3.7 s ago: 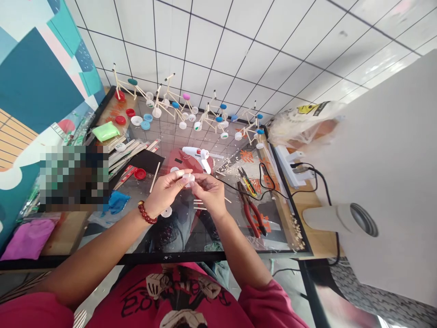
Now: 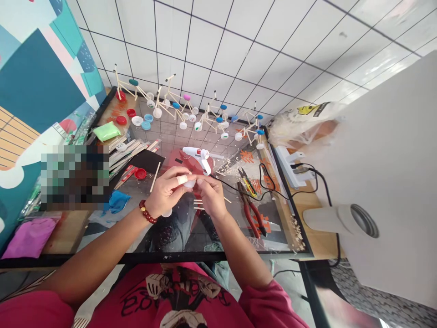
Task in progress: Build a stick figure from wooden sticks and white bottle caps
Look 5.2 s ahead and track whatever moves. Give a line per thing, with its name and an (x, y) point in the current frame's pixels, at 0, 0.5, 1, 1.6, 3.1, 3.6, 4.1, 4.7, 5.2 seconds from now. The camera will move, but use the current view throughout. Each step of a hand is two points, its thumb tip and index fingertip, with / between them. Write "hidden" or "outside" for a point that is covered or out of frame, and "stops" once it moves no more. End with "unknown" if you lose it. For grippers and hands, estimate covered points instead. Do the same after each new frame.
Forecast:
white bottle caps on a wooden stick: (190, 182) (188, 179) (189, 181) (187, 175) (190, 179) (190, 177) (182, 167) (165, 154) (165, 153)
white hot glue gun: (199, 155) (199, 155) (199, 155) (199, 155) (199, 155) (199, 155) (200, 156) (207, 171) (200, 172)
left hand: (192, 186)/(198, 179) (191, 184)/(196, 177) (190, 184)/(195, 179) (186, 180)/(188, 169) (190, 183)/(192, 172) (191, 182)/(193, 170) (184, 173)/(182, 162) (163, 158)/(161, 152) (165, 160)/(160, 153)
right hand: (195, 179)/(190, 178) (195, 178)/(190, 173) (196, 184)/(191, 185) (199, 190)/(200, 199) (193, 184)/(190, 172) (191, 183)/(191, 170) (205, 168)/(210, 161) (207, 181)/(206, 173) (202, 182)/(200, 174)

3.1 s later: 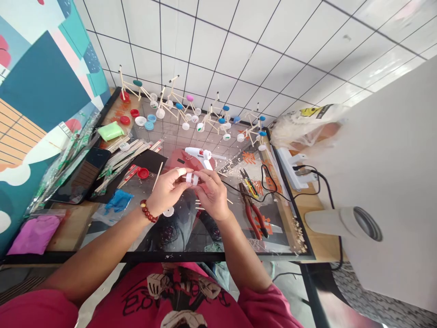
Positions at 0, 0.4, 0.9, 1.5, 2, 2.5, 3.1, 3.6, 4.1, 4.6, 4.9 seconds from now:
white bottle caps on a wooden stick: (192, 179) (192, 177) (184, 167) (167, 154) (168, 153) (169, 155) (170, 156) (172, 157) (173, 158) (172, 157) (171, 155)
white hot glue gun: (201, 155) (201, 155) (202, 156) (209, 171) (202, 172) (204, 172) stops
left hand: (192, 183)/(194, 172) (193, 182)/(195, 170) (186, 173)/(184, 162) (166, 157)/(164, 152) (168, 160)/(162, 153) (171, 163)/(163, 153) (173, 164)/(164, 153) (174, 165)/(165, 154) (176, 168)/(167, 157) (175, 166)/(165, 156) (173, 164)/(163, 153)
right hand: (194, 184)/(192, 172) (193, 183)/(192, 170) (206, 168)/(211, 162) (208, 181)/(207, 173) (203, 182)/(201, 174) (205, 182)/(204, 175) stops

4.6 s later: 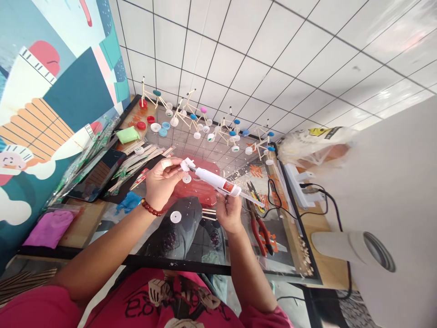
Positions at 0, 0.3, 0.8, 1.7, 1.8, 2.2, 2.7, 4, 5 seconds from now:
white hot glue gun: (218, 182) (218, 183) (217, 182) (218, 181) (218, 181) (218, 180) (217, 182) (221, 180) (233, 179)
left hand: (190, 174)/(181, 163) (188, 171)/(178, 160) (186, 168)/(180, 159) (182, 165)/(180, 162) (182, 164)/(180, 161) (179, 165)/(181, 163) (183, 167)/(181, 161) (179, 163)/(175, 162) (185, 172)/(177, 160)
right hand: (218, 193)/(217, 185) (217, 194)/(216, 186) (217, 193)/(216, 186) (218, 191)/(217, 185) (218, 191)/(218, 185) (218, 191)/(218, 185) (217, 192)/(216, 186) (219, 190)/(219, 185) (226, 191)/(227, 183)

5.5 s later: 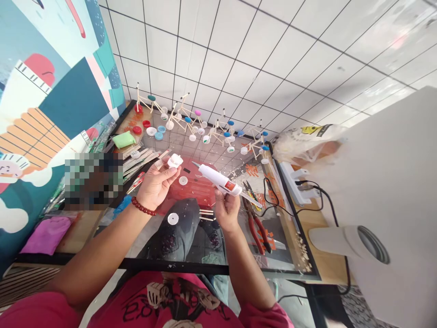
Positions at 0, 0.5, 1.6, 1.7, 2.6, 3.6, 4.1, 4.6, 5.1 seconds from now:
white hot glue gun: (221, 180) (207, 184) stops
left hand: (175, 169)/(171, 158) (169, 165)/(174, 164) (175, 170)/(177, 168) stops
right hand: (216, 191)/(215, 186) (209, 194)/(207, 186) stops

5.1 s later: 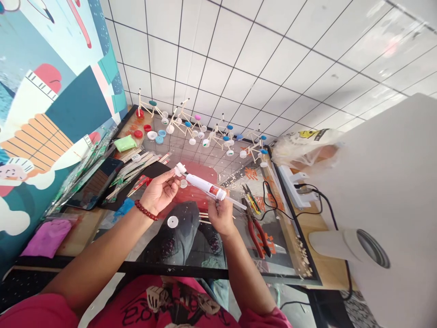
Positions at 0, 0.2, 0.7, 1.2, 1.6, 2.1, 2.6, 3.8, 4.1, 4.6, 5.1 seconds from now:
white bottle caps on a wooden stick: (180, 169) (181, 170) (179, 169) (175, 165) (180, 168) (192, 179) (198, 187) stops
white hot glue gun: (206, 187) (206, 187) (206, 186) (209, 173) (203, 168) stops
left hand: (174, 173)/(177, 171) (176, 173)/(177, 171) (175, 173)/(176, 171) (173, 168)/(171, 169) (179, 172)/(174, 169) (190, 182)/(187, 176) (195, 191)/(195, 183) (196, 196)/(198, 185) (196, 195)/(198, 186) (198, 190)/(199, 189) (199, 196)/(198, 187)
right hand: (210, 196)/(206, 190) (210, 196)/(207, 190) (210, 196)/(207, 189) (208, 182)/(210, 175) (201, 177)/(204, 170) (202, 192)/(205, 179) (199, 196)/(200, 183) (199, 197)/(200, 188) (198, 198)/(199, 188) (199, 198)/(199, 187) (202, 197)/(201, 187)

